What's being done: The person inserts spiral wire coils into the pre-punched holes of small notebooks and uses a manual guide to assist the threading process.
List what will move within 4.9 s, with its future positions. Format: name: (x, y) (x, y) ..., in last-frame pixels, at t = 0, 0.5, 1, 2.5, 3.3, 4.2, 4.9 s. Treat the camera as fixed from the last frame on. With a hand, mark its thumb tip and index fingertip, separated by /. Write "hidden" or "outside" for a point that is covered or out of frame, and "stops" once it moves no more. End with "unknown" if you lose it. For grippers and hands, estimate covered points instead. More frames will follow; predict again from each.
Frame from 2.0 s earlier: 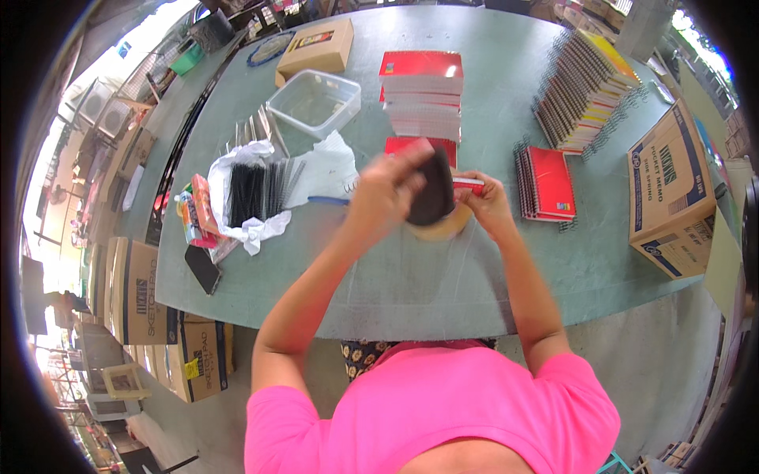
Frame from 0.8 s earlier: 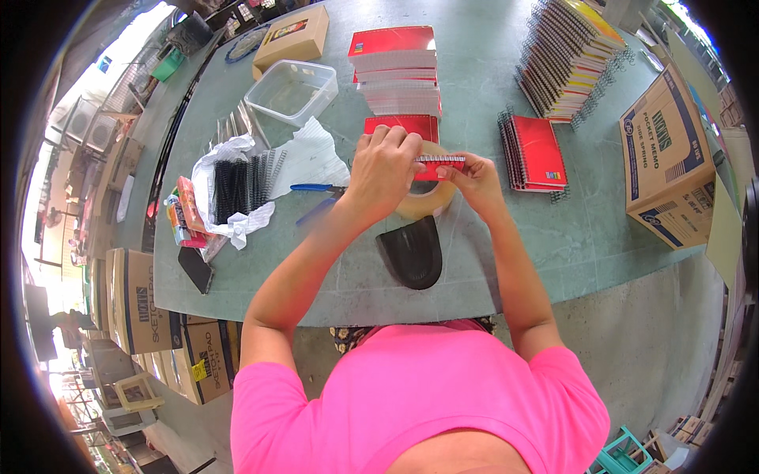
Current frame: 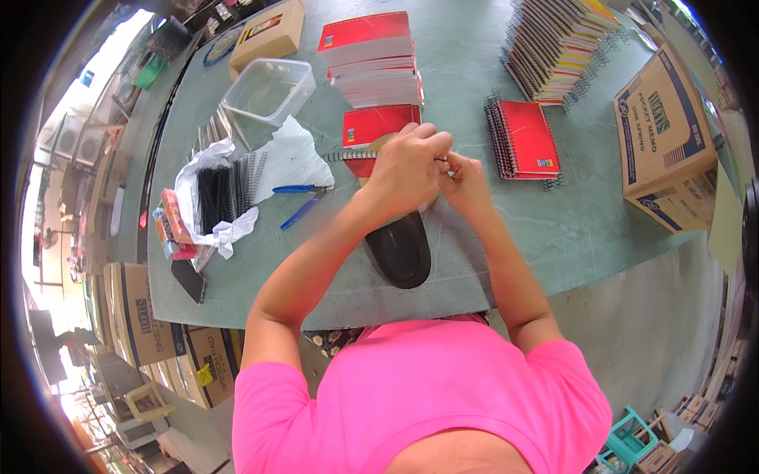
small red notebook: (361, 165) (479, 132) (526, 136) (532, 136) stops
small red notebook: (379, 123) (379, 123) (379, 123) (380, 125) (389, 167) (386, 151) (374, 153)
black spiral wire coil: (370, 155) (514, 136) (551, 149) hidden hidden hidden hidden
left hand: (436, 160)/(438, 149) (469, 187)/(471, 156) (412, 169)/(415, 155) (366, 410)/(395, 418) (379, 163)/(380, 149) (325, 163)/(326, 148) (348, 156)/(345, 154)
right hand: (430, 165)/(430, 164) (494, 121)/(493, 105) (543, 125)/(549, 116) (366, 130)/(356, 122) (405, 158)/(397, 145) (382, 141)/(380, 130) (378, 147)/(368, 140)

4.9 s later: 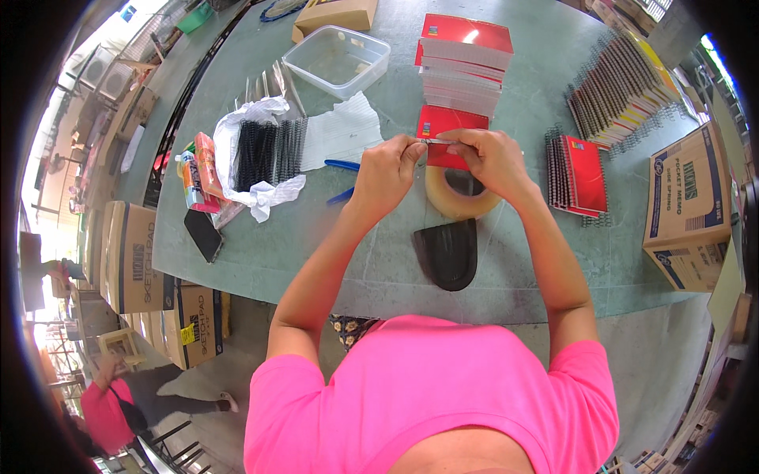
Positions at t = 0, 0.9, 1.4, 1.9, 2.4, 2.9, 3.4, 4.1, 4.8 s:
black rubber guide pad: (447, 254) (447, 254) (436, 167) (428, 161) (442, 179) (467, 173) (479, 158) (465, 212) (451, 256)
small red notebook: (453, 154) (458, 155) (486, 158) (477, 162) (485, 165) (502, 168) (508, 171) (473, 165) (471, 167)
black spiral wire coil: (417, 141) (407, 142) (380, 140) (389, 140) (398, 140) (438, 148) (447, 150) (458, 153) (464, 152)
left hand: (421, 149)/(415, 146) (428, 151)/(413, 135) (427, 179)/(421, 142) (408, 155)/(422, 125) (425, 159)/(445, 132) (447, 157)/(464, 131) (464, 157)/(485, 127) (560, 295)/(575, 307) (584, 386)/(605, 396)
right hand: (452, 148)/(443, 139) (439, 144)/(444, 129) (488, 155)/(483, 144) (484, 155)/(482, 147) (484, 159)/(481, 151) (481, 164)/(481, 148) (482, 177)/(478, 162) (484, 174)/(483, 162) (489, 172)/(488, 159)

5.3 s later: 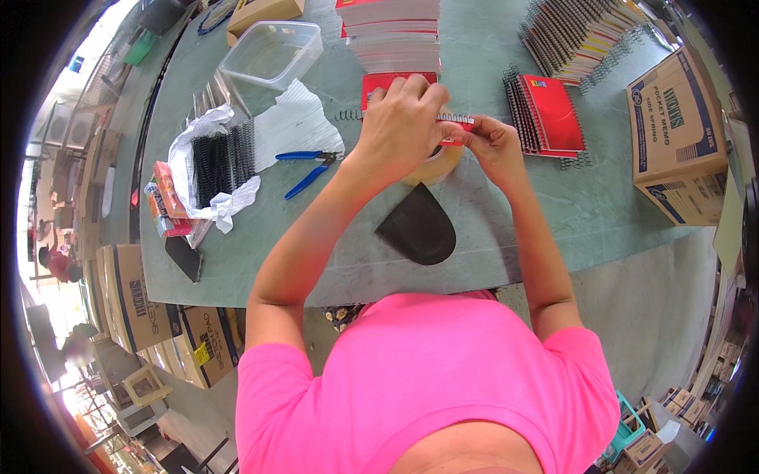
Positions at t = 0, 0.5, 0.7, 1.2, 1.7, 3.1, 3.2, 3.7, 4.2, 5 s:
small red notebook: (448, 130) (382, 130) (379, 131) (570, 85) (546, 112) (555, 118) stops
small red notebook: (385, 84) (385, 84) (385, 84) (385, 84) (385, 84) outside (389, 44) (414, 138) (401, 118) (409, 111)
black spiral wire coil: (403, 116) (391, 116) (387, 122) (563, 83) hidden hidden hidden hidden hidden hidden
black spiral wire coil: hidden hidden hidden hidden hidden hidden hidden hidden (247, 121) (359, 117)
left hand: (446, 119)/(436, 104) (463, 131)/(465, 122) (457, 130)/(463, 116) (482, 342)/(493, 325) (456, 439)/(457, 426) (393, 102)/(398, 95) (371, 77)/(373, 65) (310, 119)/(300, 105) (268, 107)/(261, 105) (363, 124)/(360, 115)
right hand: (454, 134)/(451, 125) (456, 135)/(458, 129) (456, 137)/(456, 128) (558, 118)/(563, 89) (530, 126)/(539, 108) (393, 10)/outside (428, 33)/(429, 20) (423, 112)/(413, 103) (402, 110)/(402, 102) (405, 102)/(397, 92)

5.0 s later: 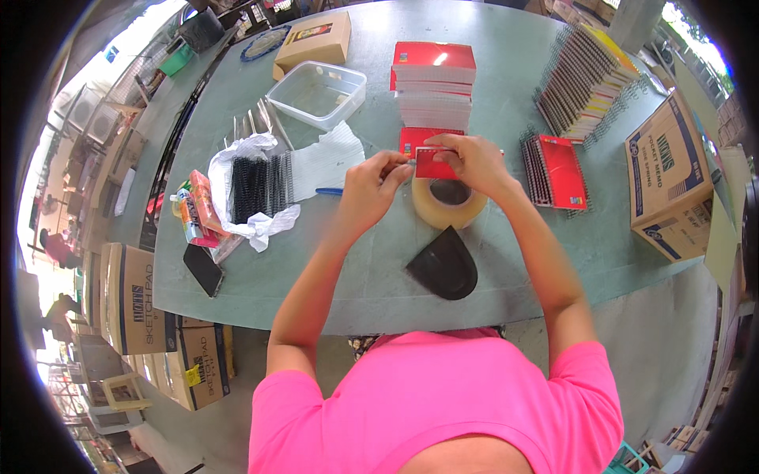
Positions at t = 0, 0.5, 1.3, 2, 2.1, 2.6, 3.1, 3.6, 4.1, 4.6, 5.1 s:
black rubber guide pad: (444, 264) (444, 264) (444, 264) (444, 264) (444, 264) (453, 279) (403, 160) (442, 264) (423, 209) (435, 188) (450, 190)
black spiral wire coil: (401, 164) (404, 154) (400, 162) (400, 161) (396, 159) (392, 162) (424, 155) (404, 142) (398, 164) (416, 150) (423, 153)
left hand: (404, 170)/(401, 162) (405, 163)/(400, 166) (405, 159)/(399, 159) (402, 165)/(394, 157) (413, 167)/(400, 156) (450, 265)/(440, 241) (390, 164)/(400, 133) (448, 248)/(457, 237) (409, 196)/(428, 176) (417, 180)/(430, 147) (434, 167)/(449, 138)
right hand: (439, 155)/(431, 146) (438, 162)/(430, 154) (438, 168)/(424, 158) (423, 160)/(426, 149) (423, 164)/(426, 153) (437, 162)/(436, 152) (467, 166)/(461, 157) (454, 157)/(449, 150) (455, 167)/(451, 160) (456, 166)/(451, 152) (455, 173)/(448, 160)

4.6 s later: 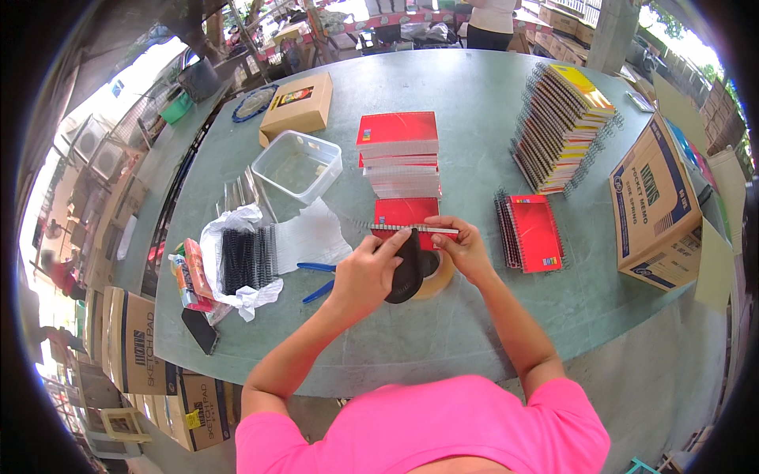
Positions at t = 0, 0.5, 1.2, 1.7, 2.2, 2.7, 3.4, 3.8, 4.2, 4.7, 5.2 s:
black rubber guide pad: (403, 268) (417, 270) (421, 329) stops
small red notebook: (422, 237) (408, 233) (428, 241) (384, 240) (380, 247) (522, 216) (536, 230) stops
small red notebook: (406, 211) (406, 211) (406, 211) (406, 211) (406, 211) (406, 211) (406, 211) (406, 211) (406, 211) (406, 211) (391, 217)
black spiral wire coil: (389, 226) (397, 227) (414, 235) (385, 232) (383, 244) (515, 216) (514, 231) stops
left hand: (388, 259)/(398, 227) (402, 247)/(415, 218) (419, 238)/(416, 225) (447, 244)/(449, 231) (445, 249)/(448, 240) (491, 233)/(502, 220) (517, 226)/(507, 227) (585, 339)/(588, 352) outside outside (385, 277)/(389, 263)
right hand: (427, 240)/(424, 225) (429, 244)/(422, 231) (434, 243)/(431, 233) (440, 245)/(438, 243) (440, 251)/(436, 240) (535, 205)/(540, 187) (548, 210)/(549, 189) (548, 202)/(553, 176) (438, 221)/(430, 203) (382, 232)/(379, 215) (392, 207)/(379, 199)

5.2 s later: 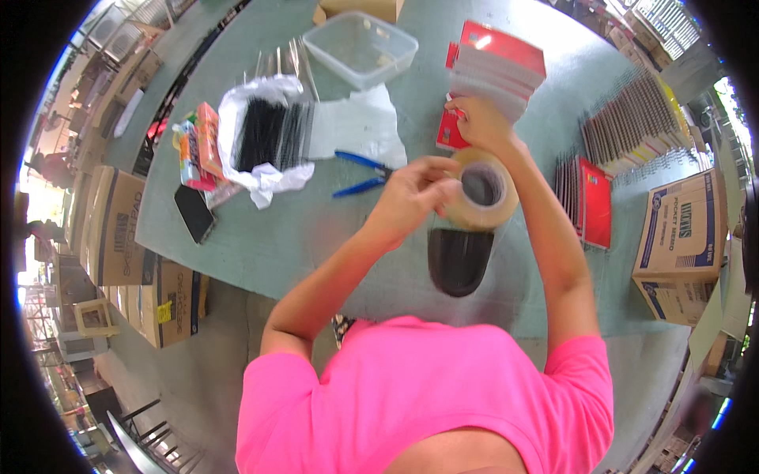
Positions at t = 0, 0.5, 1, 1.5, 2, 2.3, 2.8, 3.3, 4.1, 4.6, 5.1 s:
black rubber guide pad: (459, 261) (459, 261) (459, 261) (459, 261) (459, 261) (459, 261) (459, 261) (459, 261) (463, 269) (446, 143) (466, 128)
small red notebook: (463, 130) (491, 172) (478, 157) (479, 153) (478, 156) (478, 156) (474, 155) (468, 164) (475, 159) (487, 164) (496, 166)
black spiral wire coil: hidden hidden hidden (312, 101) (439, 141) (442, 138) (424, 134) (441, 136) (415, 126) (453, 140) (474, 150)
left hand: (455, 192)/(457, 178) (478, 172)/(485, 154) (322, 133)/(314, 119) (317, 98)/(325, 97) (450, 154)/(448, 139) (452, 140)/(440, 148) (445, 150)/(434, 143) (447, 150)/(439, 138) (457, 257)/(456, 227) (433, 153)/(454, 121) (457, 150)/(472, 116)
right hand: (462, 121)/(449, 107) (512, 167)/(514, 133) (482, 159)/(480, 153) (482, 153)/(475, 143) (479, 148)/(473, 136) (478, 151)/(469, 136) (474, 151)/(470, 144) (471, 144)/(471, 130) (486, 152)/(484, 137) (502, 167)/(499, 153) (499, 173)/(497, 157)

